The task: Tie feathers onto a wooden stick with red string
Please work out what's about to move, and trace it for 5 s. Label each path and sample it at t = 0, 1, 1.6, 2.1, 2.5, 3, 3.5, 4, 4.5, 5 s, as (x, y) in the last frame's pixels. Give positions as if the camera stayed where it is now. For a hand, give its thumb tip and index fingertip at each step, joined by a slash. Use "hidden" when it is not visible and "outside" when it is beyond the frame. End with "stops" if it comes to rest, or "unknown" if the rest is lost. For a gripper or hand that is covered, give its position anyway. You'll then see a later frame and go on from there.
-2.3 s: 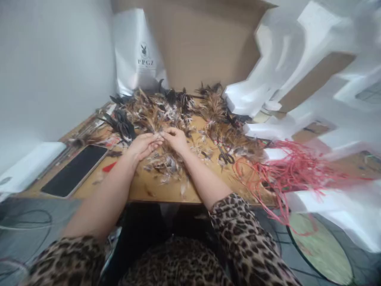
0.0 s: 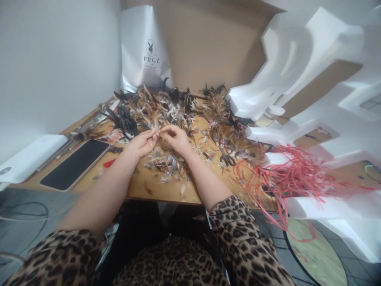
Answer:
stick with brown feather bundle: (154, 124) (161, 129) (160, 129) (152, 123) (153, 124) (154, 124) (155, 125) (159, 126) (162, 136) (159, 132)
left hand: (156, 132)/(158, 129) (166, 137)/(164, 139) (167, 136)/(165, 141) (159, 130)/(158, 132) (158, 130)/(158, 133) (160, 131)/(159, 133) (159, 132)/(160, 134) (161, 134)/(162, 135) (168, 144)/(166, 145) (163, 142)/(161, 143)
right hand: (161, 134)/(161, 132) (166, 132)/(166, 134) (164, 131)/(166, 134) (168, 137)/(170, 137) (170, 158)/(166, 153) (185, 154)/(179, 151) (180, 166)/(178, 167) (181, 146)/(184, 146) (178, 142)/(180, 143) (178, 141)/(182, 143)

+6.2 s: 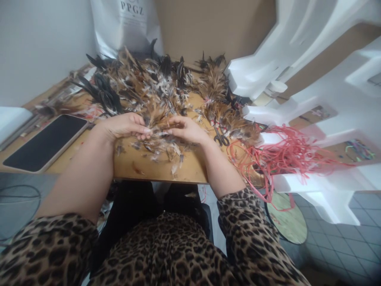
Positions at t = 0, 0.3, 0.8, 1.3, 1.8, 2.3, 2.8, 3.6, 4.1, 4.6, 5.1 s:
stick with brown feather bundle: (154, 122) (154, 124) (148, 110) (150, 105) (153, 105) (154, 106) (145, 98) (150, 102) stops
black feather with pale base: (171, 130) (168, 138) (159, 130) stops
left hand: (149, 134)/(148, 132) (150, 137)/(149, 133) (150, 121)/(146, 120) (155, 113)/(154, 116) (160, 115)/(157, 119) (160, 115)/(158, 117) (152, 108)/(148, 111) (156, 113)/(151, 117) (157, 111)/(153, 114) (156, 112)/(150, 116) (156, 112)/(148, 115)
right hand: (169, 133)/(165, 126) (168, 139)/(161, 136) (169, 130)/(168, 129) (167, 138)/(166, 139) (166, 119)/(169, 122) (162, 124)/(164, 123) (166, 123)/(167, 122) (167, 119)/(167, 120) (166, 121)/(167, 123) (162, 120)/(166, 124) (160, 121)/(165, 124)

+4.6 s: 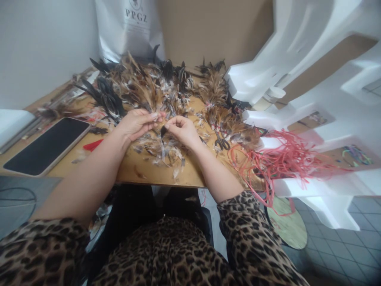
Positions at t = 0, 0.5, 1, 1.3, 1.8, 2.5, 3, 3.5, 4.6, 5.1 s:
stick with brown feather bundle: (154, 106) (153, 107) (154, 107) (154, 107) (151, 105) (148, 102) (154, 107) (148, 104) (160, 113) (159, 113)
left hand: (159, 116)/(152, 120) (158, 116)/(151, 119) (159, 116)/(150, 120) (159, 117)/(152, 119) (156, 115)/(148, 119) (154, 113)/(152, 113) (158, 116)/(152, 120) (155, 114)/(153, 115) (164, 123)/(159, 124) (164, 124)/(158, 126)
right hand: (165, 125)/(168, 128) (163, 126)/(167, 128) (162, 125)/(168, 128) (164, 124)/(169, 127) (171, 118)/(175, 122) (171, 122)/(174, 124) (168, 123)/(169, 126) (170, 122)/(171, 124) (170, 123)/(169, 126) (168, 121)/(170, 123)

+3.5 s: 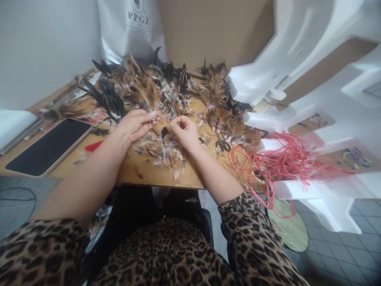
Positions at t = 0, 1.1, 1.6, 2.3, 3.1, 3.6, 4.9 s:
stick with brown feather bundle: (150, 106) (162, 115) (160, 114) (160, 114) (160, 113) stops
left hand: (157, 115)/(154, 116) (165, 124)/(160, 126) (165, 125)/(160, 128) (164, 124)/(161, 126) stops
right hand: (171, 123)/(173, 126) (171, 125)/(170, 128) (170, 123)/(171, 124) (166, 125)/(167, 124) (168, 124)/(168, 126) (171, 117)/(171, 122) (166, 122)/(166, 119)

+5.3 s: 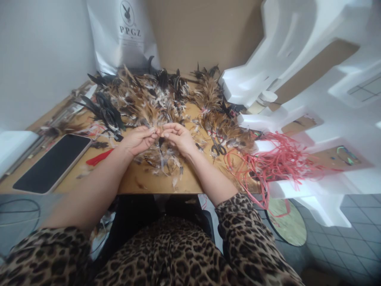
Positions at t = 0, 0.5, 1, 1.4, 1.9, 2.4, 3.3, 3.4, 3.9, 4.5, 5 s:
stick with brown feather bundle: (152, 122) (151, 123) (151, 122) (157, 126) (154, 123) (154, 125) (147, 118) (145, 116) (143, 115) (149, 118) (146, 117)
left hand: (158, 131)/(156, 132) (155, 134)/(152, 137) (155, 132)/(153, 134) (160, 135)/(159, 136) (158, 133)/(157, 133) (158, 133)/(155, 133) (154, 126)/(153, 128) (152, 125)/(150, 126) (151, 124)/(147, 126) (155, 127)/(151, 128) (152, 124)/(152, 126)
right hand: (162, 134)/(163, 127) (167, 135)/(167, 130) (167, 131)/(167, 125) (164, 134)/(165, 128) (166, 135)/(166, 128) (167, 138)/(168, 131) (164, 138)/(164, 135) (165, 137)/(165, 137) (169, 133)/(170, 136) (174, 128)/(176, 130) (183, 140)/(186, 144)

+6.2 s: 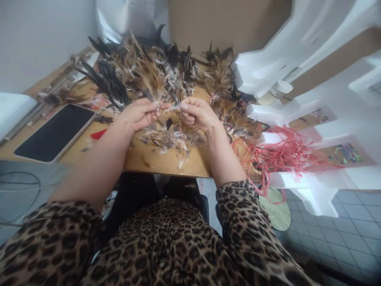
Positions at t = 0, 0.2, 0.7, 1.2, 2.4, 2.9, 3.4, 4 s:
stick with brown feather bundle: (155, 95) (159, 100) (162, 102) (163, 103) (175, 109) (166, 103) (175, 110) (169, 106)
left hand: (160, 104)/(160, 105) (163, 109)/(165, 110) (165, 111)/(166, 112) (167, 111)/(165, 113) (175, 117)/(172, 120) (166, 109)/(166, 112) (175, 120)/(174, 121) (168, 113)/(167, 118)
right hand: (180, 104)/(183, 107) (182, 100)/(186, 105) (181, 107)/(183, 108) (183, 106)/(181, 108) (174, 111)/(176, 113) (166, 115)/(165, 118) (175, 109)/(175, 112) (168, 113)/(169, 117)

